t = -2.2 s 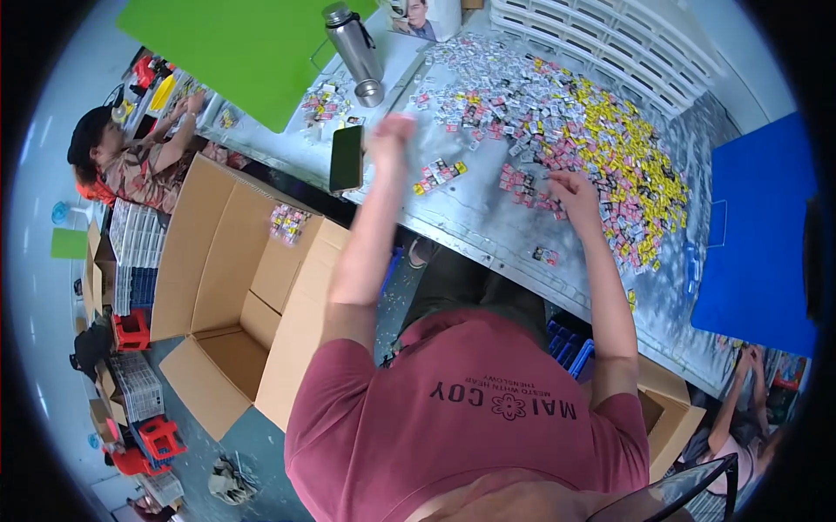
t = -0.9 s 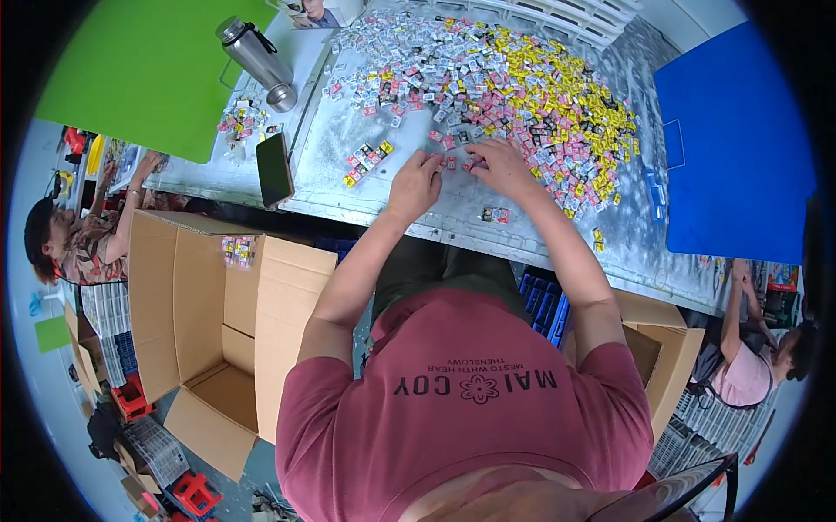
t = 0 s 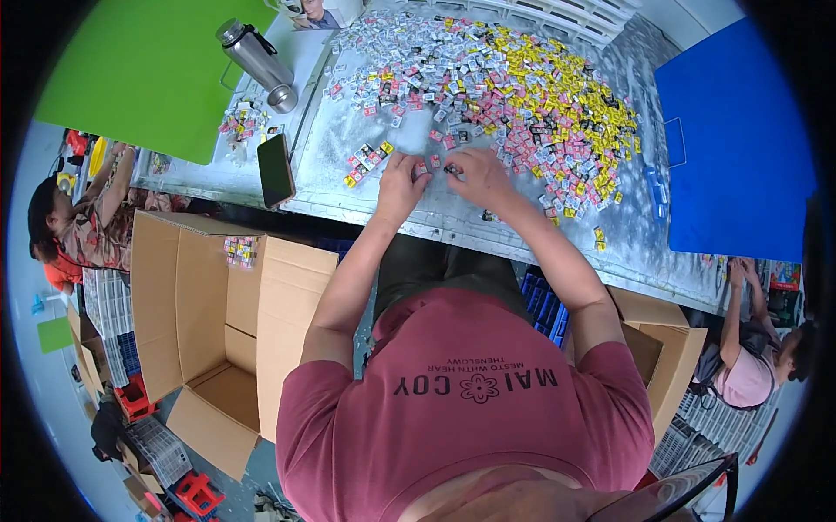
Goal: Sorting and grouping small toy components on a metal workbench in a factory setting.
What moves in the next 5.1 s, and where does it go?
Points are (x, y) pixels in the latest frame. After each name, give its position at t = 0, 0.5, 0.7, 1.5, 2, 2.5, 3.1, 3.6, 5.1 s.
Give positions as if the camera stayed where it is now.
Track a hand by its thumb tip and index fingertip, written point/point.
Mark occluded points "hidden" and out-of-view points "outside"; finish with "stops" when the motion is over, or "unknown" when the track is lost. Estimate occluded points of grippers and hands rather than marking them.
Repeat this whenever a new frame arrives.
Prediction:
row of pink, black and yellow packets: hidden (422, 174) (423, 174) (425, 164) (420, 168) (423, 166) (430, 166) (448, 163) (435, 166)
right hand: (451, 175)/(451, 163) (442, 159)/(444, 149) (472, 136)/(476, 130) (454, 155)/(451, 145) (446, 158)/(443, 154) (484, 135)/(487, 129) (444, 168)/(442, 161) (508, 112)/(505, 105) (482, 156)/(481, 143)

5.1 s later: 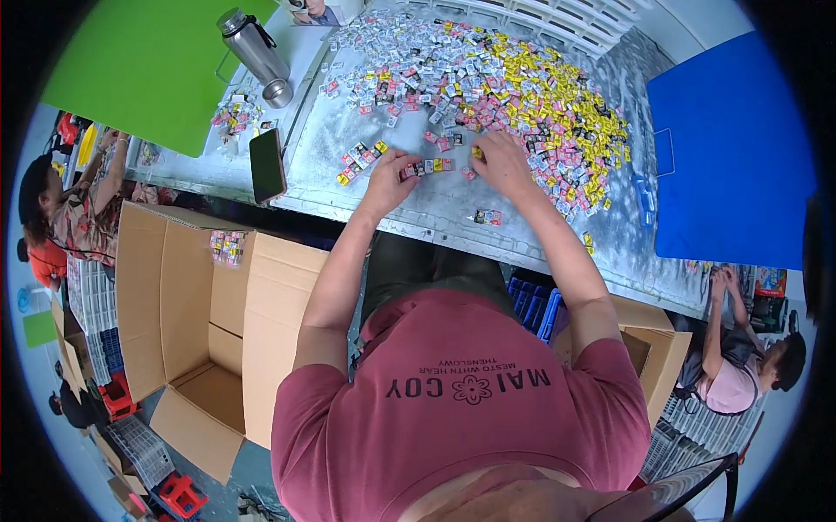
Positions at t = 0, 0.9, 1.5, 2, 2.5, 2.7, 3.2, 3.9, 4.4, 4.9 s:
right hand: (475, 159)/(474, 146) (472, 157)/(471, 144) (463, 167)/(460, 153) (464, 171)/(468, 158) (462, 167)/(469, 155) (462, 167)/(468, 153) (459, 165)/(462, 154) (471, 172)/(465, 156) (465, 169)/(454, 151) (460, 174)/(452, 162)

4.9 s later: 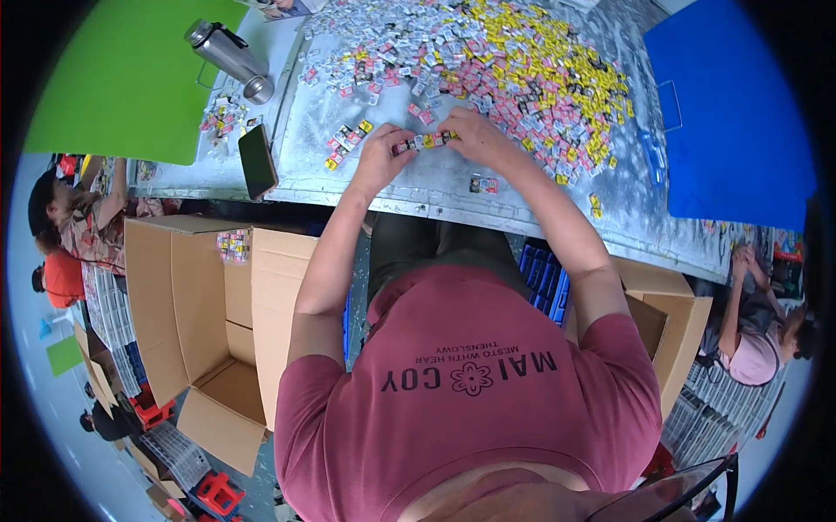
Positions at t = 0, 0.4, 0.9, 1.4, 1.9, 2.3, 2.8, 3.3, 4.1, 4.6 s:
strip of pink, yellow and white packets: (347, 144) (347, 144) (347, 144) (347, 144) (347, 144) (347, 144) (347, 144) (347, 144) (347, 144) (374, 136)
row of pink, black and yellow packets: (425, 141) (478, 196) (481, 197) (480, 196) (480, 197) (476, 194) (476, 196) (474, 195) (485, 207) hidden
left hand: (414, 155)/(414, 137) (460, 203)/(464, 185) (460, 203)/(463, 188) (456, 199)/(457, 187) (467, 215)/(478, 195) (469, 229)/(481, 200) (456, 226)/(457, 190) (443, 213)/(441, 179) (476, 217)/(489, 181) (380, 151)/(362, 121)
right hand: (450, 145)/(441, 133) (503, 206)/(496, 190) (501, 205)/(497, 188) (500, 206)/(498, 192) (503, 211)/(504, 205) (499, 221)/(502, 200) (497, 229)/(499, 203) (493, 234)/(497, 200) (638, 162)/(651, 162) (645, 162)/(646, 166)

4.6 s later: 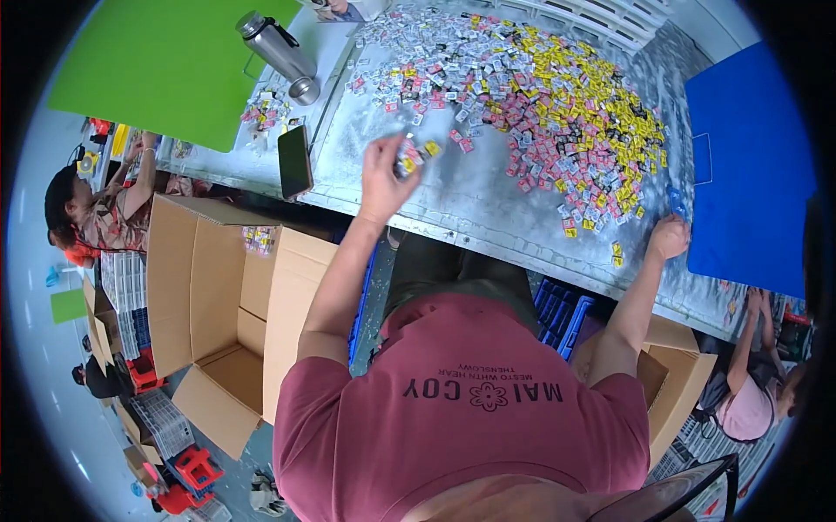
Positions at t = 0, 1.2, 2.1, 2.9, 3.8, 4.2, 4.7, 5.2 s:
strip of pink, yellow and white packets: (415, 155) (356, 132) (349, 137) stops
small clear plastic bag: (677, 205) (649, 227) (668, 212) (680, 213) (558, 194) (676, 200) (683, 206) (685, 215)
left hand: (419, 171)/(406, 138) (359, 144)/(343, 112) (472, 175)/(471, 144) (498, 195)/(506, 162) (542, 201)/(538, 155) (532, 198)/(538, 172) (467, 182)/(467, 164) (454, 175)/(458, 160)
right hand: (672, 214)/(673, 218) (652, 207)/(654, 210) (653, 210)/(660, 223) (675, 221)/(677, 226) (555, 209)/(562, 206) (664, 206)/(666, 210) (688, 209)/(687, 215) (495, 237)/(500, 230)

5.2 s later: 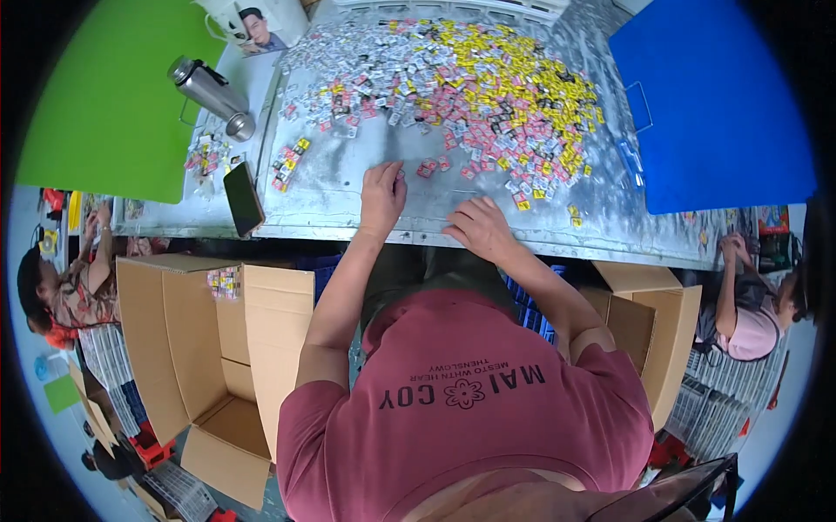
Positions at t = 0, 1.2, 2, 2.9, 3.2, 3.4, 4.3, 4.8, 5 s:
small set of white, pink and black packets: hidden hidden (399, 170) (461, 192) (467, 202) (464, 198) stops
left hand: (399, 179)/(400, 164) (389, 185)/(384, 159) (390, 182)/(386, 164) (449, 203)/(450, 188) (456, 208)/(459, 194) (455, 207)/(457, 193) (447, 204)/(446, 193) (400, 180)/(396, 157) (389, 179)/(389, 161)
right hand: (452, 229)/(454, 221) (473, 130)/(467, 121) (418, 168)/(416, 157) (471, 194)/(469, 177) (474, 209)/(472, 196) (473, 207)/(471, 196) (471, 205)/(469, 191) (437, 149)/(436, 139) (426, 149)/(426, 142)

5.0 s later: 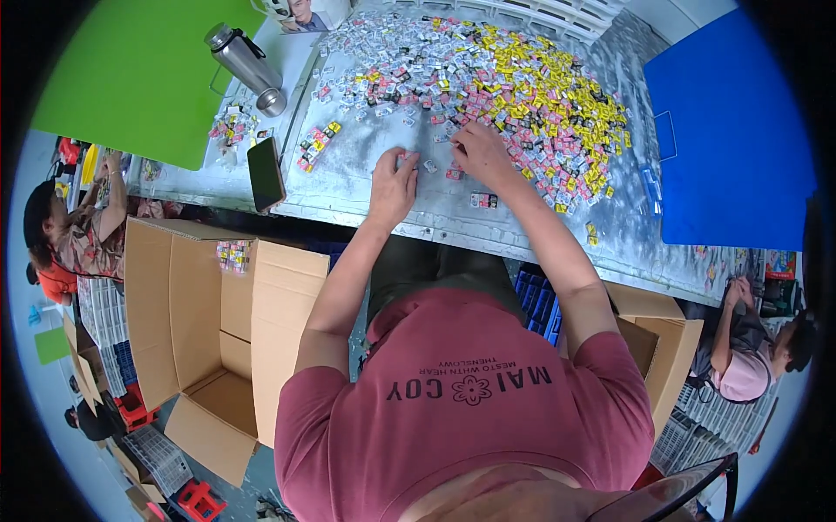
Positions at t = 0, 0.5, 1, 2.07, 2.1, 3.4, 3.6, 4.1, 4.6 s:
row of pink, black and white packets: hidden hidden hidden hidden hidden (385, 171) (389, 170) (392, 168) (408, 166)
left hand: (415, 174)/(417, 156) (409, 167)/(409, 156) (403, 172)/(397, 158) (387, 174)/(385, 161) (385, 174)/(383, 161) (383, 181)/(378, 165) (385, 182)/(378, 162) (384, 183)/(385, 160) (395, 179)/(396, 160)
right hand: (455, 150)/(456, 143) (393, 129)/(385, 102) (423, 156)/(407, 140) (414, 166)/(415, 153) (409, 167)/(411, 154) (405, 169)/(402, 155) (425, 179)/(419, 160) (435, 171)/(427, 154) (426, 173)/(422, 157)

